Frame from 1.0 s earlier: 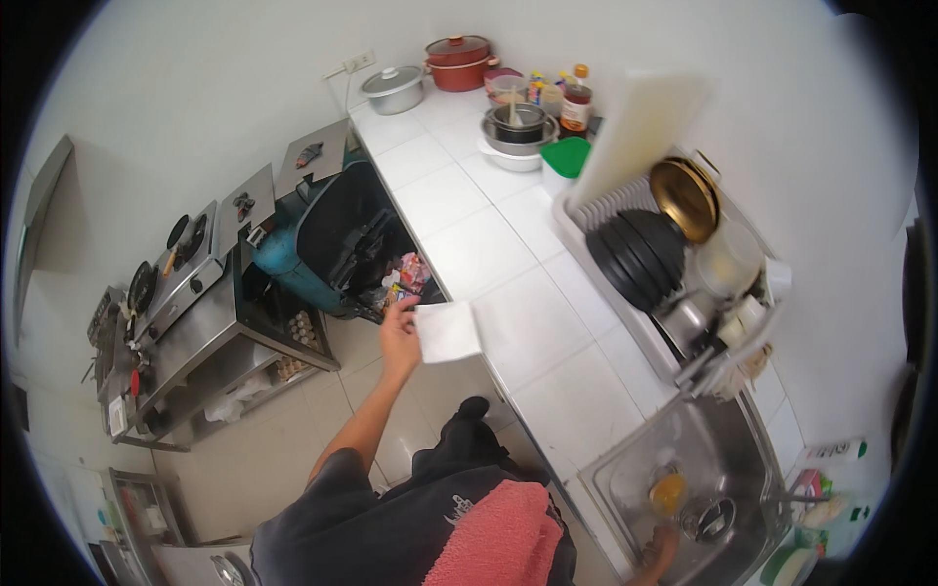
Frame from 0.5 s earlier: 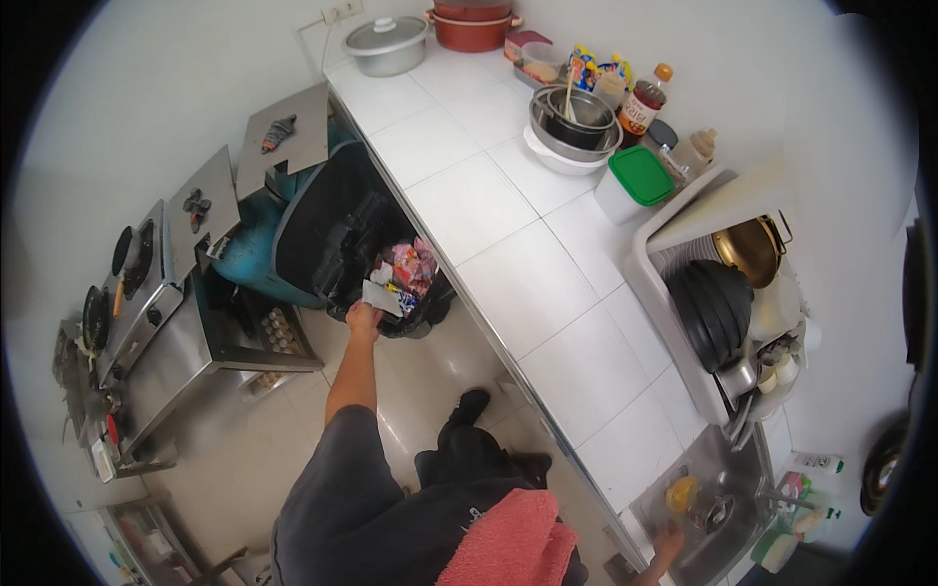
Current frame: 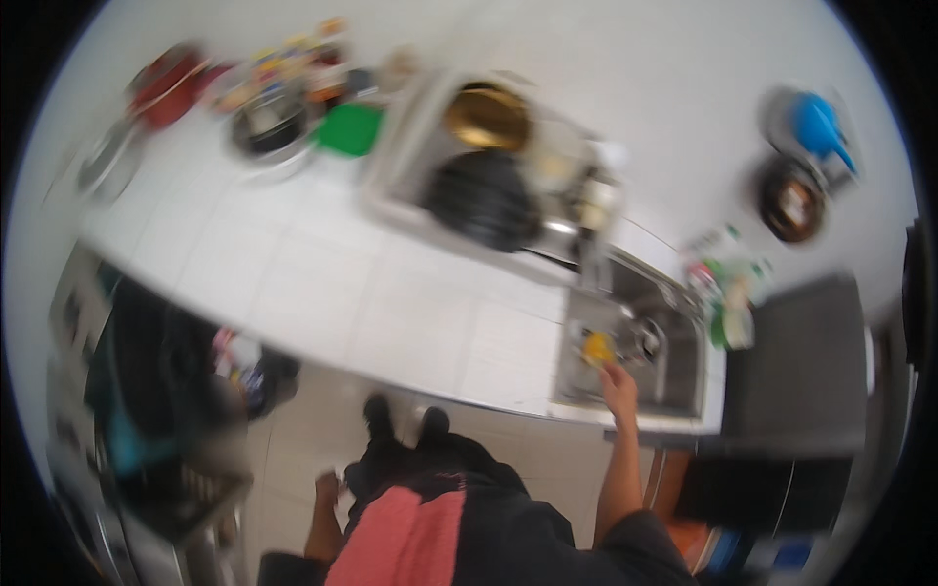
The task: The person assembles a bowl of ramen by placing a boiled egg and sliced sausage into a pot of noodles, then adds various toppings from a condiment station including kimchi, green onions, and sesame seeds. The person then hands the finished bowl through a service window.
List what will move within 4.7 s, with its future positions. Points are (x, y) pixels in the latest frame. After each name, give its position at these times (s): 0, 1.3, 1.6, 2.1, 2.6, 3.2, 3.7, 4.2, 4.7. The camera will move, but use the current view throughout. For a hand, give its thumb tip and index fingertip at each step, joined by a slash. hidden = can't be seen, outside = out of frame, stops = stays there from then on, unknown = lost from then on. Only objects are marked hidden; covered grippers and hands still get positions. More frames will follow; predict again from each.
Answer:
left hand: (343, 478)/(336, 470) (378, 448)/(371, 439) (384, 438)/(376, 429) (380, 478)/(375, 472) (374, 457)/(367, 448) (380, 464)/(374, 454) (387, 432)/(383, 422) (337, 420)/(336, 414) (450, 526)/(489, 534)
right hand: (604, 372)/(608, 366) (656, 311)/(653, 306) (656, 298)/(651, 305) (655, 314)/(657, 306) (680, 297)/(680, 296) (728, 304)/(728, 303) (627, 367)/(627, 362) (671, 366)/(670, 351) (511, 480)/(511, 469)

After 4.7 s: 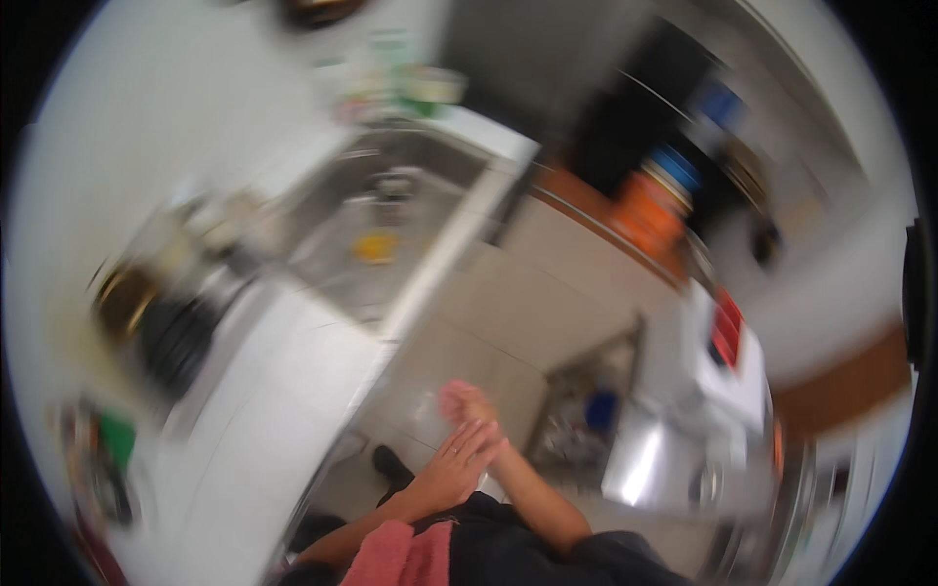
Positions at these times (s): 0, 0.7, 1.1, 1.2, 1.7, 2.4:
left hand: (474, 471)/(491, 442) (600, 567)/(612, 555) (611, 583)/(614, 582) (623, 581)/(623, 581) (694, 576)/(689, 579) (747, 565)/(743, 567)
right hand: (459, 388)/(450, 383) (643, 550)/(619, 540) (632, 574)/(616, 574) (635, 570)/(624, 573) (703, 556)/(722, 548) (743, 561)/(744, 561)

